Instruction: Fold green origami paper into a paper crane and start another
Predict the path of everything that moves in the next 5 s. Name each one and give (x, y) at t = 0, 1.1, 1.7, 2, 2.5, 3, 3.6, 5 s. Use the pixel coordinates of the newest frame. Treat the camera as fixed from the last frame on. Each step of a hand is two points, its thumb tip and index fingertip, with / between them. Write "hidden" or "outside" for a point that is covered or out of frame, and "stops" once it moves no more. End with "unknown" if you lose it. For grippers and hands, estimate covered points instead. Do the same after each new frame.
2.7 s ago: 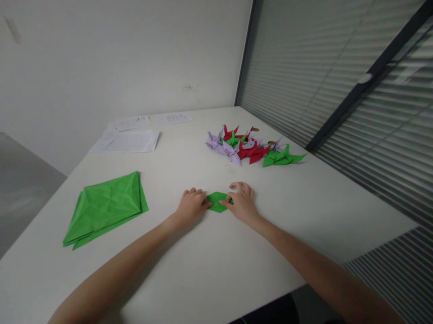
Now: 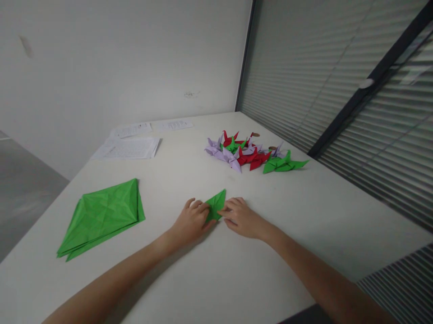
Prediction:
partly folded green origami crane: (214, 207) (219, 201) (219, 203) (221, 204) (222, 206) stops
left hand: (215, 221)/(212, 215) (217, 213)/(217, 211) (217, 215)/(217, 215) (216, 216)/(220, 214) (218, 217)/(218, 220) (217, 221)/(216, 224) (215, 221)/(216, 224) (219, 229)/(225, 217)
right hand: (226, 218)/(218, 216) (220, 213)/(218, 213) (220, 213)/(219, 214) (222, 212)/(220, 214) (224, 208)/(226, 210) (223, 206)/(228, 209) stops

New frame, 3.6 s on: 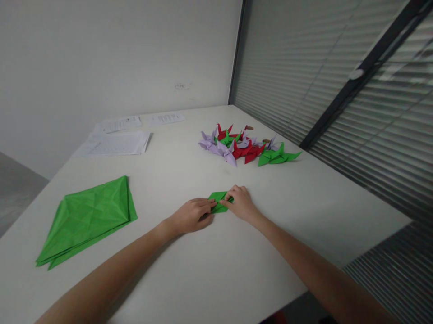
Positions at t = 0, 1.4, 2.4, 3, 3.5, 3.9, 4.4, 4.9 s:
left hand: (211, 216)/(212, 219) (216, 224)/(221, 211) (215, 225)/(221, 212) (216, 226)/(223, 209) (215, 218)/(221, 208) (213, 209)/(219, 203) (215, 211)/(218, 197) (214, 214)/(211, 207)
right hand: (219, 200)/(225, 202) (219, 199)/(226, 202) (229, 198)/(233, 194) (225, 210)/(221, 213) (221, 210)/(218, 207) (221, 207)/(217, 204) (225, 195)/(228, 182) (224, 207)/(218, 201)

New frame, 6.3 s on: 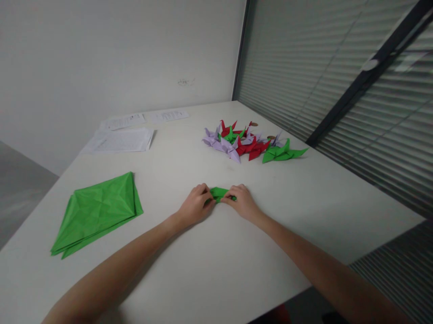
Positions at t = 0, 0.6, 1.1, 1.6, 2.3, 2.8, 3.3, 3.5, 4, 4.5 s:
left hand: (215, 201)/(213, 203) (214, 200)/(209, 201) (212, 200)/(205, 201) (213, 209)/(217, 201) (224, 219)/(219, 208) (225, 220)/(220, 206) (224, 219)/(213, 208) (224, 218)/(219, 205) (224, 220)/(218, 209) (225, 220)/(221, 208)
right hand: (220, 198)/(223, 201) (221, 197)/(225, 200) (221, 198)/(225, 200) (220, 197)/(225, 200) (220, 196)/(226, 199) (219, 195)/(227, 199) (218, 195)/(226, 199) (218, 195)/(226, 200) (222, 195)/(230, 195) (229, 194)/(233, 192)

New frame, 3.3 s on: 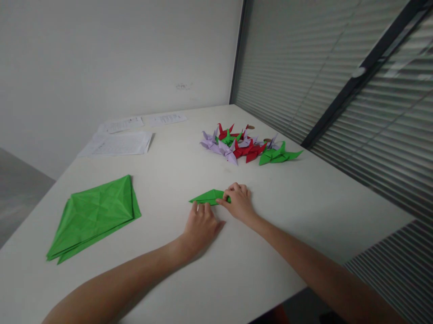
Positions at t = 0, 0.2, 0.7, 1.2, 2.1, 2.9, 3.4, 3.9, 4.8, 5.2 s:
left hand: (222, 221)/(211, 210) (222, 220)/(216, 207) (222, 222)/(216, 211) (222, 222)/(219, 210) (214, 209)/(216, 207) (214, 205)/(213, 205) (213, 207)/(212, 207) (214, 207)/(216, 204) (212, 202)/(211, 206) (213, 202)/(211, 205)
right hand: (216, 198)/(224, 201) (216, 198)/(224, 202) (219, 198)/(228, 197) (226, 196)/(230, 194) (221, 211)/(217, 207) (217, 206)/(215, 206) (217, 206)/(216, 207) (217, 205)/(216, 206) (216, 197)/(220, 203) (217, 198)/(221, 203)

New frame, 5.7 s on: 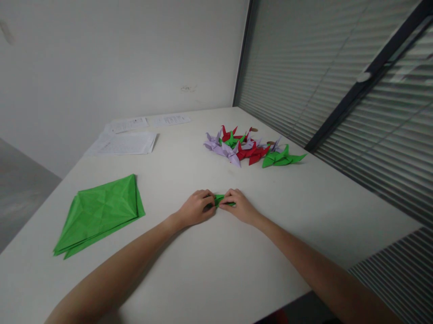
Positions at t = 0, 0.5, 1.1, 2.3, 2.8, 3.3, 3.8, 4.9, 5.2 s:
left hand: (215, 207)/(215, 208) (218, 207)/(218, 207) (216, 204)/(214, 207) (213, 201)/(211, 205) (212, 201)/(209, 202) (212, 201)/(209, 201) (211, 201)/(208, 202) (223, 223)/(221, 213) (222, 223)/(220, 213)
right hand: (219, 205)/(219, 206) (219, 202)/(220, 205) (220, 200)/(223, 204) (222, 198)/(223, 203) (222, 198)/(223, 203) (221, 199)/(223, 203) (221, 199)/(223, 203) (220, 199)/(228, 203) (221, 199)/(229, 203)

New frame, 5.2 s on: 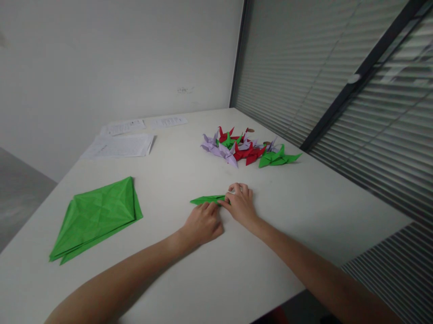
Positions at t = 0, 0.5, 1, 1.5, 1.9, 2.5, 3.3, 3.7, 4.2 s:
left hand: (220, 224)/(218, 213) (219, 223)/(217, 215) (220, 221)/(219, 211) (220, 221)/(219, 209) (220, 221)/(220, 209) (218, 210)/(218, 212) (216, 200)/(218, 207) (217, 202)/(219, 208) (213, 200)/(210, 210)
right hand: (218, 200)/(227, 203) (223, 199)/(233, 203) (223, 204)/(216, 197) (236, 192)/(225, 186) (235, 191)/(227, 190) (225, 203)/(223, 201) (216, 208)/(212, 200) (217, 208)/(215, 204) (219, 204)/(216, 201)

